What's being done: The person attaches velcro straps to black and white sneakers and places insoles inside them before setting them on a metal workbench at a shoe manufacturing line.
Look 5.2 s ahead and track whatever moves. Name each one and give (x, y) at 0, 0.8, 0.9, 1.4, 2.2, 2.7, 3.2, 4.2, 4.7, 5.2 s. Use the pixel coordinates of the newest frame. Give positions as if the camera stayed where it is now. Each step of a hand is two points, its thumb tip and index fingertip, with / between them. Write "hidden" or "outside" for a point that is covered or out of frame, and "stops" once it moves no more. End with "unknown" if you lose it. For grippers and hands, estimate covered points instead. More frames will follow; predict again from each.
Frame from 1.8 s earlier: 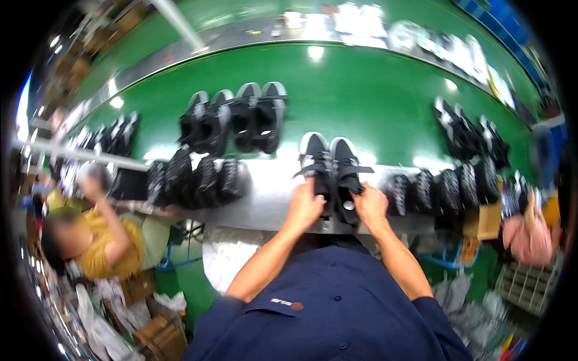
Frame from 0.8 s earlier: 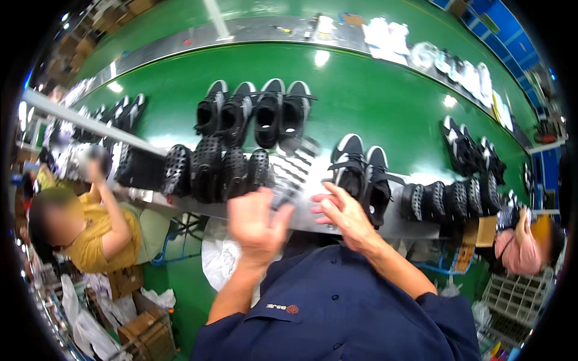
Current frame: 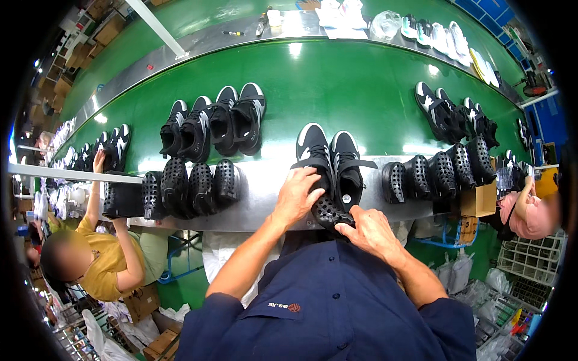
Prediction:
black and white sneaker: (313, 162) (304, 174) (304, 174) (303, 175) (306, 161) (304, 170) (300, 173) (292, 200) (281, 216) (282, 224)
black perforated shoe insert: (331, 213) (313, 187) (313, 187) (311, 185) hidden hidden hidden hidden hidden hidden
left hand: (319, 190)/(316, 174) (301, 161)/(297, 169) (301, 161)/(298, 168) (310, 164)/(307, 160) (300, 178)/(290, 164) (296, 189)/(293, 188) (300, 194)/(295, 198) (256, 226)/(258, 200) (251, 227)/(263, 196) (252, 229)/(269, 204)
right hand: (339, 226)/(357, 221) (319, 201)/(332, 195) (319, 200)/(332, 194) (318, 197)/(329, 193) (314, 175)/(328, 170) (301, 192)/(313, 197) (301, 198)/(310, 202) (313, 215)/(314, 200) (295, 217)/(302, 215) (284, 221)/(290, 219)

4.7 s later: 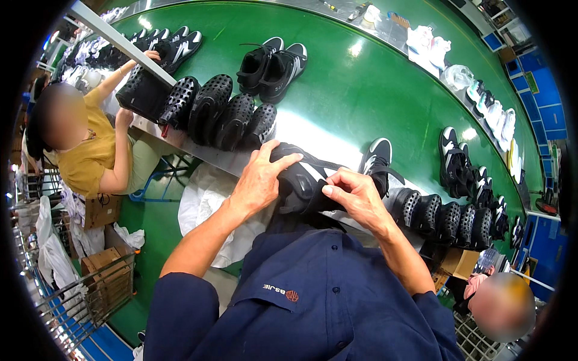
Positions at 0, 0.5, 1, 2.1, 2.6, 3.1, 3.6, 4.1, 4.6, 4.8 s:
black and white sneaker: (309, 182) (306, 190) (299, 194) (312, 153) stops
black and white sneaker: (377, 167) (377, 167) (377, 167) (377, 167) (368, 178) (362, 175) (361, 172) (359, 176) stops
left hand: (268, 180)/(297, 156) (269, 182)/(301, 165) (265, 187)/(293, 170) (303, 183)/(304, 176) (350, 183)/(352, 181) (340, 182)/(344, 177) (348, 188)/(336, 187) (341, 184)/(335, 190) stops
right hand: (324, 189)/(329, 191) (311, 189)/(316, 189) (303, 189)/(311, 190) (372, 197)/(378, 197) (344, 197)/(345, 202) (339, 198)/(340, 204) (346, 198)/(342, 202) (367, 177)/(367, 184) (352, 195)/(350, 199) (351, 196)/(350, 200)

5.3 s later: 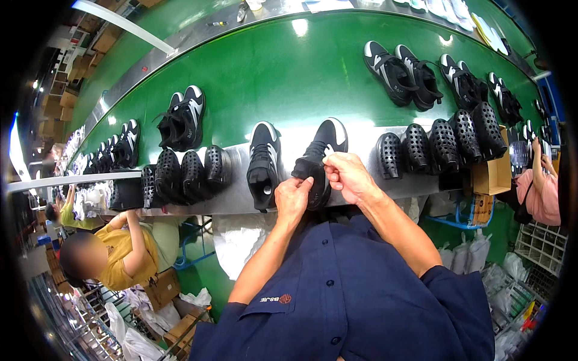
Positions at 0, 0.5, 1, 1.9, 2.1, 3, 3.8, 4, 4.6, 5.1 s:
black and white sneaker: (264, 165) (264, 165) (264, 165) (263, 163) (261, 162) (269, 163) (249, 126) (217, 108) (208, 115) (208, 115)
black and white sneaker: (321, 161) (316, 160) (315, 156) (295, 159) (297, 159) (297, 158) (281, 125) (243, 105) (231, 109) (231, 109)
black and white sneaker: (388, 72) (388, 72) (388, 72) (388, 72) (388, 72) (388, 72) (388, 72) (388, 72) (310, 94) (271, 166)
black and white sneaker: (418, 76) (418, 76) (418, 76) (418, 76) (418, 76) (418, 76) (418, 76) (418, 76) (344, 90) (303, 160)
left hand: (307, 178)/(303, 185) (305, 176)/(303, 184) (310, 184)/(306, 182) (271, 209)/(274, 196) (283, 211)/(284, 188) (291, 206)/(293, 197) (270, 157)/(267, 150) (232, 135)/(231, 124) (273, 179)/(264, 160) (271, 168)/(261, 146)
right hand: (325, 160)/(329, 168) (326, 180)/(329, 184) (331, 182)/(336, 186) (300, 181)/(308, 179) (306, 185)/(316, 176) (298, 181)/(298, 175) (348, 142)/(353, 129) (380, 115)/(384, 90) (334, 120)/(340, 119) (426, 154)/(444, 151)

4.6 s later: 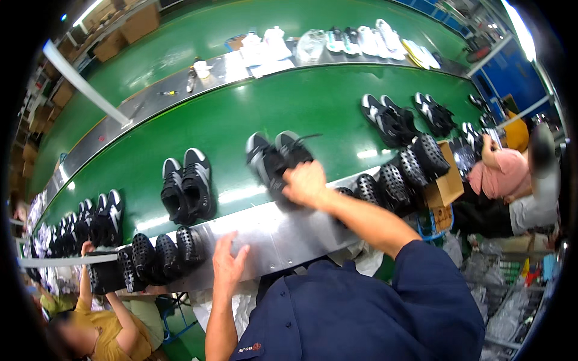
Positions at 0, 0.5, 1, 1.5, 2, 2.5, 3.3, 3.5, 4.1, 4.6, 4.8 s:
black and white sneaker: (268, 169) (243, 239) (235, 234) (236, 236) (236, 236) (237, 237) (252, 223) stops
black and white sneaker: (298, 160) (270, 228) (270, 228) (270, 228) (279, 221) (283, 217) (282, 222) (281, 217) stops
black perforated shoe insert: (430, 155) (430, 155) (424, 160) (285, 249) hidden hidden hidden hidden hidden hidden hidden
black perforated shoe insert: hidden hidden hidden (129, 269) (129, 269) (129, 269) (126, 274) (120, 265) (263, 269) (277, 264) (275, 263)
left hand: (246, 250)/(234, 234) (243, 241)/(231, 223) (270, 240)/(268, 235) (270, 225)/(268, 223) (286, 240)/(270, 207) (261, 258)/(236, 247) (136, 283)/(122, 285) (147, 290)/(132, 293) (251, 242)/(250, 241) (256, 241)/(253, 237) (258, 243)/(254, 235)
right hand: (291, 187)/(296, 184) (379, 201)/(393, 193) (416, 185)/(430, 184) (297, 255)/(315, 253) (296, 239)/(304, 229) (298, 229)/(301, 224) (293, 249)/(301, 247) (267, 253)/(272, 242) (270, 282)/(286, 257) (288, 279)/(307, 267) (290, 272)/(308, 262)

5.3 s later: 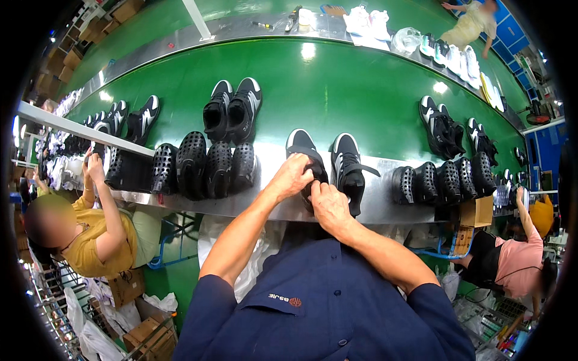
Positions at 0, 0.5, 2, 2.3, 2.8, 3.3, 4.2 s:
black and white sneaker: (306, 166) (308, 166) (303, 173) (292, 150) (246, 115) stops
black and white sneaker: (349, 171) (349, 171) (335, 174) (324, 156) (277, 113) stops
black and white sneaker: (434, 126) (434, 126) (434, 126) (434, 126) (423, 125) (377, 108) (318, 165)
black and white sneaker: (452, 130) (452, 130) (452, 130) (452, 130) (442, 125) (398, 114) (349, 175)
left hand: (310, 171)/(311, 163) (312, 180)/(310, 168) (323, 226)/(334, 204) (319, 190)/(313, 179) (279, 182)/(273, 170) (308, 185)/(303, 169) (345, 187)/(346, 173)
right hand: (315, 195)/(318, 189) (324, 188)/(333, 176) (337, 205)/(341, 196) (364, 188)/(371, 180) (435, 136)/(441, 139) (391, 124)/(394, 124) (462, 192)/(476, 195)

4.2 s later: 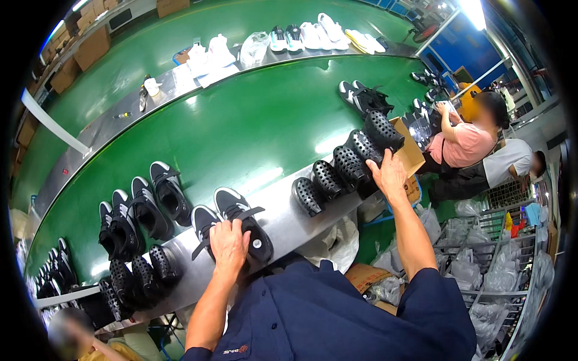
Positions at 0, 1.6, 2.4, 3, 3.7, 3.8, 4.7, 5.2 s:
black and white sneaker: (210, 236) (210, 237) (222, 225) (217, 225) (217, 225) (217, 225) (215, 231) (219, 236)
black and white sneaker: (245, 224) (246, 222) (250, 216) (238, 230) (231, 228) stops
black perforated shoe insert: (113, 299) (113, 299) (113, 299) (110, 303) (231, 269) (234, 265) (235, 249) hidden
left hand: (248, 236)/(240, 225) (253, 236)/(230, 211) (235, 247)/(216, 236) (126, 315)/(112, 320) (226, 249)/(222, 237) (220, 245)/(216, 238) (222, 242)/(220, 236) (213, 246)/(212, 244)
right hand: (369, 162)/(387, 155) (264, 233)/(269, 222) (261, 225)/(272, 217) (251, 258)/(259, 254) (241, 282)/(248, 262) (243, 283)/(257, 260) (247, 257)/(258, 244) (233, 250)/(238, 238)

